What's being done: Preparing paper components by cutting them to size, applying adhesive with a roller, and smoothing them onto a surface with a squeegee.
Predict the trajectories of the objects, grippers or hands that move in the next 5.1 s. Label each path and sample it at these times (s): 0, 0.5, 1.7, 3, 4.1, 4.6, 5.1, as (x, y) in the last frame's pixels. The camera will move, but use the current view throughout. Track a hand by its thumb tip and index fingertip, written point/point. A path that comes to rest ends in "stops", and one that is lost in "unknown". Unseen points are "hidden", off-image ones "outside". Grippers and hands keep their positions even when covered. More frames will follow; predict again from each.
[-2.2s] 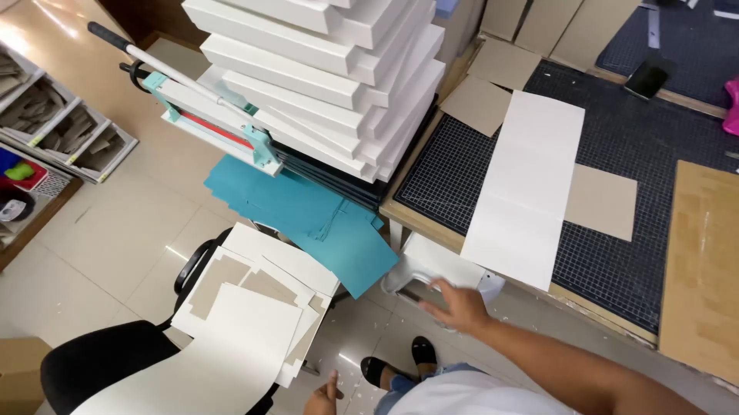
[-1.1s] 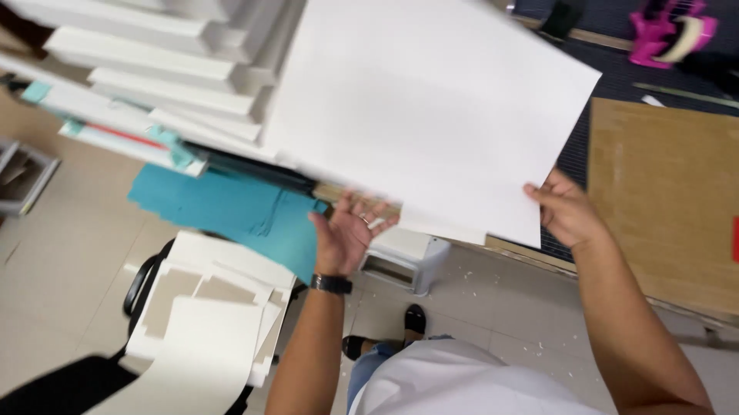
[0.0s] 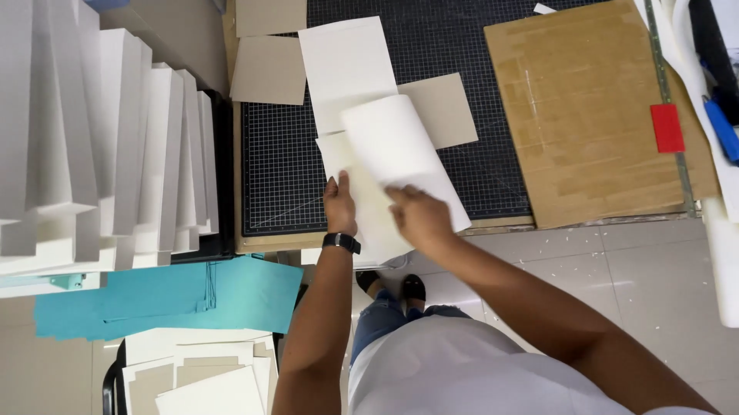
white paper sheet: (393, 173) (355, 194) (297, 209) (425, 161) (415, 147) (416, 149) (403, 147)
left hand: (345, 171)/(350, 173) (330, 183)/(316, 181) (276, 199)/(266, 199) (360, 171)/(367, 149) (404, 157)/(361, 107) (402, 161)/(369, 122) (392, 146)/(360, 120)
right hand: (392, 208)/(384, 193) (446, 127)/(466, 104) (397, 166)/(424, 130) (460, 104)/(459, 92) (460, 129)/(467, 110) (465, 132)/(457, 123) (459, 127)/(453, 129)

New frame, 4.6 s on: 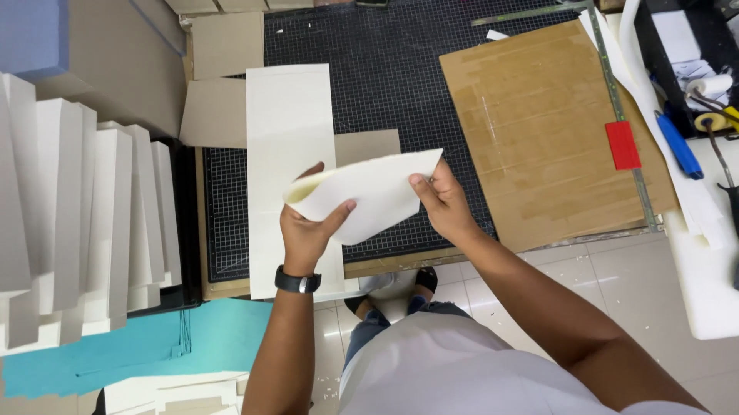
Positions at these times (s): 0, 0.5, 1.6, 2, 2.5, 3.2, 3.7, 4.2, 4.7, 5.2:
white paper sheet: (367, 194) (356, 191) (363, 195) (382, 193) (403, 194) (435, 165) (451, 154) (479, 183) (466, 176) (463, 176)
left hand: (355, 206)/(318, 169) (343, 193)/(311, 168) (348, 196)/(323, 174) (341, 163)/(331, 162) (321, 132)/(328, 158) (364, 167)/(366, 174) (376, 190)/(379, 199) (406, 208)/(403, 207) (450, 142)/(426, 121) (429, 144)/(423, 119)
right hand: (414, 175)/(407, 165) (411, 167)/(407, 167) (416, 161)/(411, 167) (440, 154)/(435, 164) (464, 154)/(460, 167) (501, 122)/(492, 132) (518, 119)/(509, 127) (527, 143)/(530, 151) (499, 137)/(505, 146) (500, 136)/(504, 145)

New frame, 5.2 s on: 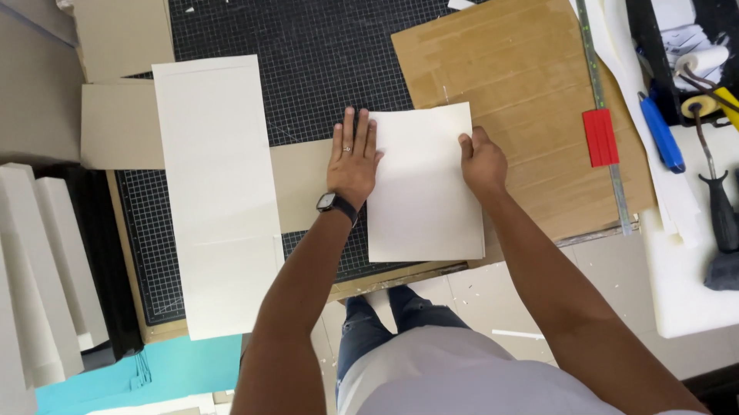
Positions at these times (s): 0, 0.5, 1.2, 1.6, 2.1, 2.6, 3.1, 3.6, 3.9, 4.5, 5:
white paper sheet: (424, 184) (423, 183) (430, 195) (435, 199) (424, 188) (373, 174) (372, 164) (373, 166) stops
blue utility knife: (662, 134) (662, 134) (662, 134) (662, 134) (662, 134) (662, 134) (662, 134) (662, 134) (650, 119) (614, 134) (393, 148)
left hand: (383, 153)/(374, 123) (374, 243)/(376, 200) (421, 277)/(430, 210) (424, 286)/(444, 235) (414, 244)/(416, 237) (293, 260)/(233, 273) (406, 204)/(391, 161) (414, 201)/(397, 159) (413, 200)/(398, 160) (393, 179)/(392, 149) (362, 156)/(360, 130)
right hand: (465, 136)/(470, 143) (467, 135)/(471, 143) (487, 183)/(479, 177) (477, 202)/(486, 186) (482, 169)/(480, 172) (459, 171)/(471, 144) (619, 205)/(634, 200) (629, 187)/(645, 177) (648, 141)/(666, 127) (613, 150)/(611, 142) (393, 163)/(399, 141)

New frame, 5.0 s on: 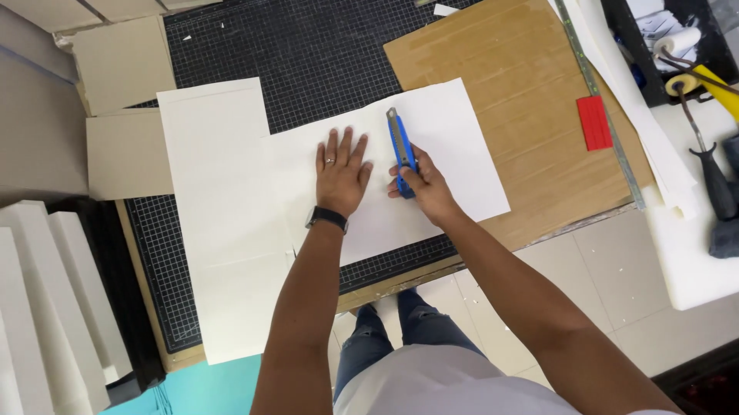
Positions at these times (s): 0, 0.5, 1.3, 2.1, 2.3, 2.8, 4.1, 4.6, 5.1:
white paper sheet: (387, 173) (387, 175) (385, 178) (386, 175) (388, 176) (384, 175) (337, 193) (330, 195) (299, 173)
white paper half sheet: hidden hidden hidden hidden hidden hidden (431, 164) (473, 136) (374, 201)
blue utility knife: (402, 152) (369, 134) (363, 134) (379, 173) (396, 214) (448, 307) (656, 145) stops
left hand: (371, 163)/(366, 138) (366, 151)/(363, 134) (361, 147)/(361, 129) (356, 152)/(373, 119) (351, 148)/(374, 118) (355, 147)/(369, 118) (355, 245)/(288, 238) (336, 244)/(282, 249) (342, 255)/(338, 246)
right hand: (403, 167)/(406, 145) (378, 156)/(385, 130) (371, 160)/(372, 133) (387, 208)/(388, 178) (409, 264)/(406, 217) (443, 325)/(456, 295) (465, 202)/(501, 146) (532, 148)/(537, 142) (426, 193)/(426, 186)

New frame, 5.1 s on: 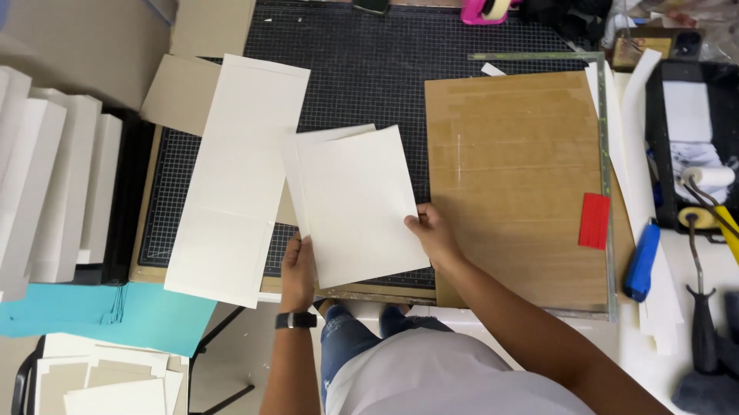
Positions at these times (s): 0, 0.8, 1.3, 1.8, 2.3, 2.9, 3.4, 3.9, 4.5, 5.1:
white paper sheet: (303, 156) (293, 7) outside (365, 19) (370, 41) stops
white paper half sheet: (360, 207) (357, 21) outside (364, 29) (374, 43) stops
yellow-handled glue roller: (721, 214) (721, 214) (721, 214) (721, 214) (721, 214) (733, 203) (736, 154) (731, 136) outside outside
thin dark brush: (723, 223) (723, 223) (723, 223) (723, 223) (713, 211) (721, 224) (688, 190) (667, 195) (688, 218) (684, 260)
left hand: (306, 239)/(309, 231) (311, 62)/(307, 52) outside (333, 46)/(321, 35) (477, 125)/(478, 107) (695, 261)/(733, 249) (720, 246)/outside (732, 241)/(734, 236) (732, 245)/outside (727, 248)/(737, 240)
right hand: (404, 217)/(408, 212) (449, 232)/(453, 224) (474, 232)/(477, 225) (558, 241)/(568, 227) (736, 235)/outside outside outside outside outside outside

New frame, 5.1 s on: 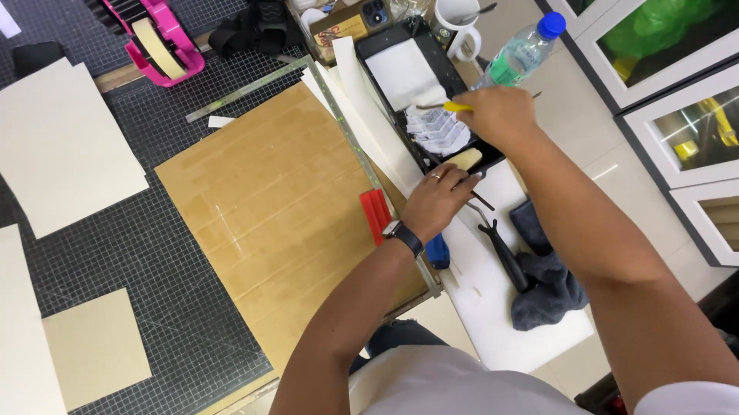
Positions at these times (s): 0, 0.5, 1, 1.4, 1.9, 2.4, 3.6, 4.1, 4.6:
long white sheet with cardboard flap: (23, 329) (23, 329) (23, 329) (23, 329) (91, 326) (118, 324) (120, 320) stops
yellow-handled glue roller: (450, 107) (459, 118) (464, 117) (392, 117) (111, 344) (87, 360) (67, 382) (50, 337) (50, 339)
left hand: (475, 190)/(477, 178) (460, 194)/(461, 175) (429, 212)/(437, 184) (160, 329)/(141, 311) (21, 408)/outside (81, 392)/(53, 369) (86, 389)/(64, 361) stops
right hand: (462, 116)/(457, 106) (467, 125)/(467, 114) (467, 124)/(477, 106) (403, 137)/(400, 113) (129, 374)/(104, 356) (96, 390)/(81, 371) (67, 412)/(61, 389) (53, 368)/(48, 345) (53, 367)/(49, 346)

